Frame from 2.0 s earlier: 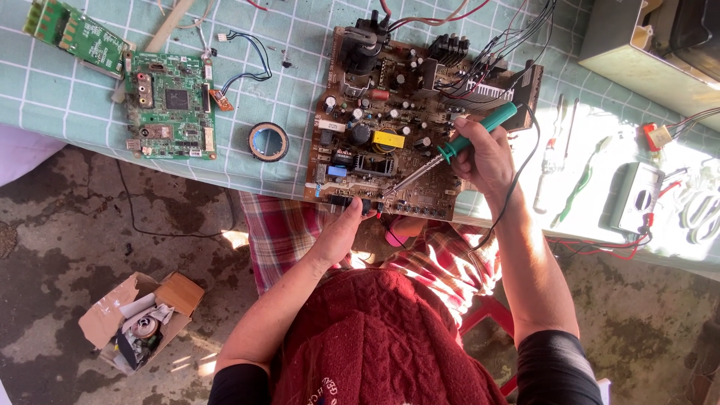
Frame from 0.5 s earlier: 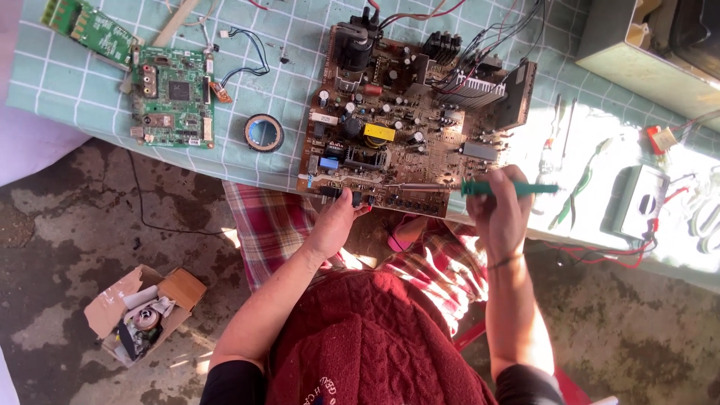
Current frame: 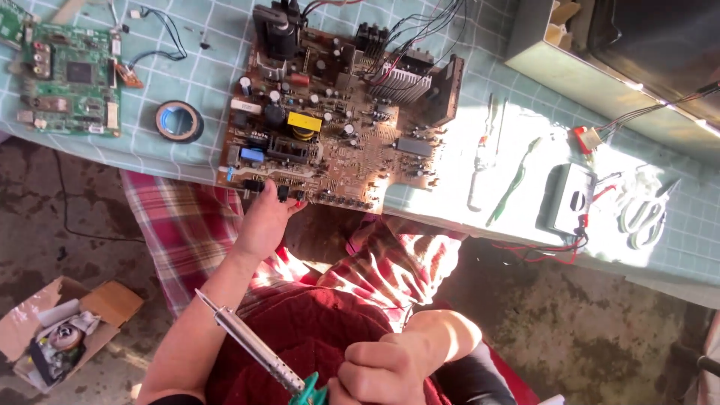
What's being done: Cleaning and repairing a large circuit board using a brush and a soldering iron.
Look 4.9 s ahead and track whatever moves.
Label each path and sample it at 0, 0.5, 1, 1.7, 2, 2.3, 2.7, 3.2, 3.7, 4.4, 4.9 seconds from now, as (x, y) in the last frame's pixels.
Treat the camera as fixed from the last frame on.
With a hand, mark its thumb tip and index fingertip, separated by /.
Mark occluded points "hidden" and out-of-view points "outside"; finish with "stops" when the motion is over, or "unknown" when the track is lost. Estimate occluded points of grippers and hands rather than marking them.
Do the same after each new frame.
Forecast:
green-handled soldering iron: (304, 392) (347, 352) (349, 262) (327, 266) (368, 269) (344, 269) (344, 258) (343, 261) (330, 258) (317, 255) (332, 260)
left hand: (267, 185)/(280, 195) (272, 187)/(289, 194) (279, 191)/(273, 209) (286, 192)/(292, 200) (286, 194)/(299, 190) (285, 197)/(300, 191) (284, 199)/(299, 193) (282, 199)/(298, 192) (277, 196)/(296, 189) stops
right hand: (338, 372)/(336, 380) (348, 383)/(367, 371) (345, 278)/(353, 273) (319, 276)/(326, 282) (363, 284)/(370, 278) (343, 286)/(349, 280) (344, 272)/(350, 265) (342, 275)/(349, 270) (325, 272)/(332, 272) (310, 268)/(317, 270) (326, 273)/(334, 272)

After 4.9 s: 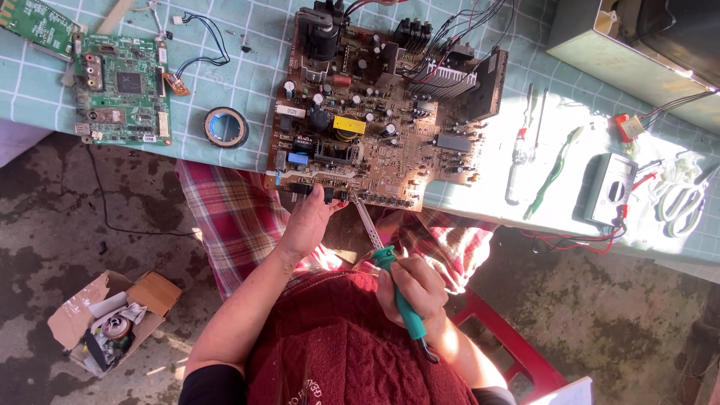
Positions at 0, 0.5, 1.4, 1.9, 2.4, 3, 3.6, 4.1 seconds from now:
green-handled soldering iron: (386, 260) (382, 259) (393, 251) (428, 226) (431, 221) (432, 221) (427, 225) (427, 230)
right hand: (381, 273)/(388, 271) (378, 275)/(385, 271) (393, 263)/(397, 263) (435, 229)/(436, 235) (433, 232)/(441, 226) (436, 229)/(440, 223) (429, 235)/(437, 226) (427, 241)/(436, 230)

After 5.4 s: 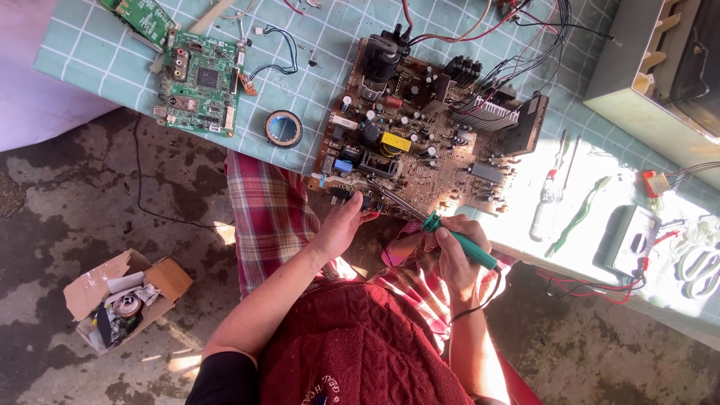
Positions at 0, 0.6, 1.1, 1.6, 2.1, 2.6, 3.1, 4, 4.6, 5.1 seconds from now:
green-handled soldering iron: (434, 224) (435, 220) (436, 220) (438, 221) (436, 220) (447, 234) (495, 281) (462, 298) (477, 289) (418, 249)
left hand: (356, 201)/(370, 202) (355, 202)/(370, 205) (356, 197)/(371, 200) (356, 197)/(368, 200) (355, 196)/(369, 199) (353, 192)/(372, 200) (373, 215)/(381, 215) (374, 209)/(375, 211) (369, 215)/(371, 205) (371, 230)/(375, 215)
right hand: (437, 232)/(441, 224) (444, 226)/(445, 222) (445, 225)/(447, 222) (447, 227)/(448, 225) (447, 227)/(449, 224) (472, 245)/(459, 233) (516, 287)/(508, 289) (452, 305)/(456, 310) (480, 296)/(481, 299) (415, 259)/(421, 256)

